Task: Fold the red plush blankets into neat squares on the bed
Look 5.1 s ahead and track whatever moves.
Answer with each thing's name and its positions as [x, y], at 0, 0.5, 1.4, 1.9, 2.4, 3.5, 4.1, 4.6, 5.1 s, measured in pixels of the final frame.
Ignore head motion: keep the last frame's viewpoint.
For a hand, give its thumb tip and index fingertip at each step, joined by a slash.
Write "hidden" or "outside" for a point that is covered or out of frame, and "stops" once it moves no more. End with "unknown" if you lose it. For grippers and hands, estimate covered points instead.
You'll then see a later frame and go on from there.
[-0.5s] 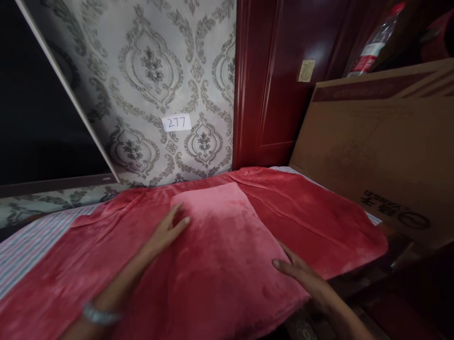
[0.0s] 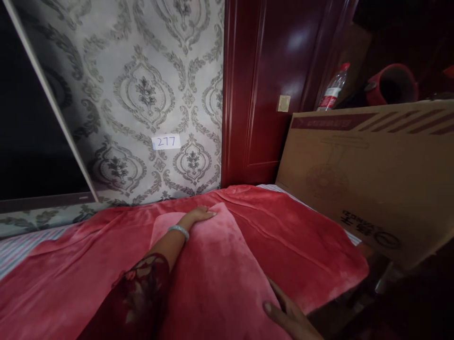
folded pink-red plush blanket: [209, 274] [207, 267] [182, 261] [186, 262] [177, 282] [185, 288] [179, 283] [184, 278] [185, 283]
left hand: [222, 212]/[213, 210] [208, 200]/[202, 203] [82, 321]/[91, 314] [115, 300]/[108, 302] [78, 329]/[81, 325] [176, 225]/[176, 228] [148, 227]/[147, 233] [145, 227]/[142, 235] [139, 228]/[140, 236]
right hand: [267, 302]/[253, 272] [274, 310]/[254, 262] [246, 297]/[229, 282] [244, 271]/[248, 252] [246, 291]/[247, 263] [202, 221]/[203, 225] [202, 220]/[203, 223] [214, 217]/[218, 223] [215, 218]/[218, 224]

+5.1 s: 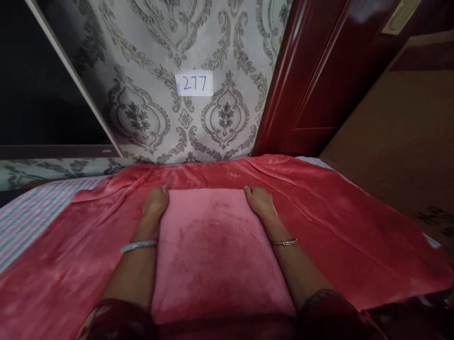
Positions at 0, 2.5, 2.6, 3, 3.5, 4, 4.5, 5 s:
folded pink-red plush blanket: [213, 244] [196, 232] [197, 233] [194, 238] stops
left hand: [164, 187]/[165, 194] [127, 253]/[115, 230] [121, 255]/[107, 235] [193, 239]/[184, 212] [196, 244]/[188, 218] [153, 255]/[142, 233] [200, 275]/[205, 244] [198, 276]/[205, 247]
right hand: [247, 187]/[247, 194] [260, 232]/[260, 208] [263, 231]/[263, 209] [213, 232]/[206, 206] [211, 237]/[206, 214] [238, 225]/[239, 205] [197, 220]/[186, 206] [222, 190]/[224, 178]

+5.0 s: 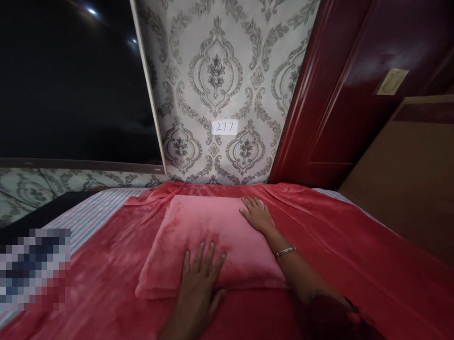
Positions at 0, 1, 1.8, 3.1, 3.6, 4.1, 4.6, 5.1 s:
left hand: [216, 283]/[225, 253] [201, 213]/[204, 201] [196, 247]/[196, 225] [160, 253]/[156, 234] [166, 263]/[158, 237] [211, 292]/[219, 261] [208, 291]/[218, 260] [206, 288]/[217, 260]
right hand: [241, 209]/[242, 199] [211, 254]/[203, 235] [243, 233]/[241, 216] [280, 251]/[283, 230] [278, 258]/[277, 234] [255, 277]/[249, 250] [272, 274]/[266, 247] [238, 238]/[236, 219]

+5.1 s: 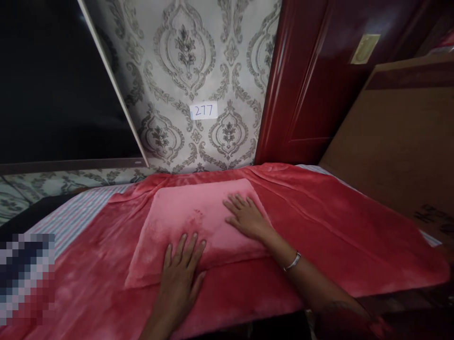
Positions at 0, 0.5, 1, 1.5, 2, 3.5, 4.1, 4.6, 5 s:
left hand: [197, 267]/[205, 241] [197, 269]/[205, 243] [182, 236]/[179, 218] [183, 237]/[180, 219] [182, 239]/[179, 220] [190, 236]/[189, 217] [202, 263]/[207, 237] [198, 259]/[207, 237] [198, 257]/[206, 236]
right hand: [226, 220]/[223, 203] [246, 209]/[247, 194] [214, 215]/[211, 200] [234, 201]/[233, 187] [196, 214]/[193, 203] [209, 208]/[209, 215] [198, 219]/[188, 210] [226, 188]/[228, 181] [226, 215]/[227, 199]

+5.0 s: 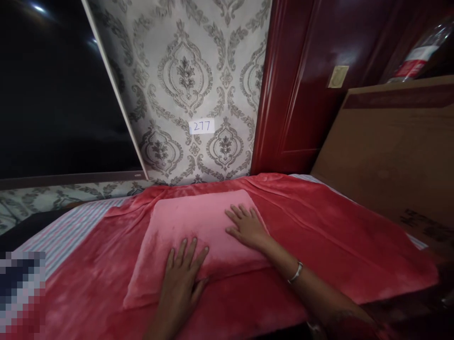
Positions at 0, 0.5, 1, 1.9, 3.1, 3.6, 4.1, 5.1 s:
left hand: [198, 272]/[207, 248] [200, 272]/[208, 248] [199, 268]/[203, 240] [186, 215]/[181, 204] [153, 244]/[147, 240] [157, 245]/[153, 231] [133, 289]/[134, 255] [91, 185]/[104, 190]
right hand: [226, 226]/[226, 210] [241, 221]/[241, 209] [208, 264]/[195, 244] [210, 263]/[198, 247] [264, 232]/[264, 219] [262, 236]/[264, 217] [274, 266]/[269, 231] [290, 171]/[281, 166]

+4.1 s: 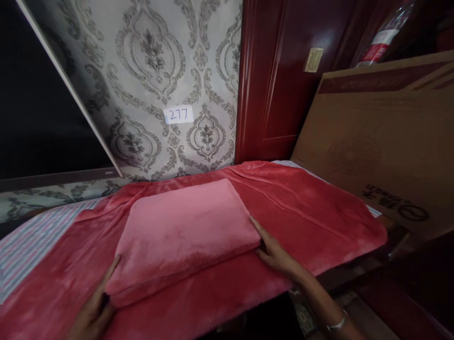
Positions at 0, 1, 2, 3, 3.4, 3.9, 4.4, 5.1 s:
folded pink-red plush blanket: [184, 234] [154, 238] [199, 247] stops
left hand: [113, 295]/[112, 260] [28, 191]/[51, 195] [149, 211]/[149, 211] [192, 218]/[187, 206] [182, 215]/[175, 205] [165, 215]/[158, 207] [179, 248]/[167, 230] unknown
right hand: [257, 249]/[251, 218] [264, 158]/[257, 153] [237, 194]/[235, 194] [206, 213]/[205, 201] [208, 210]/[207, 199] [231, 198]/[234, 189] [183, 231]/[177, 217] [223, 193]/[225, 186]

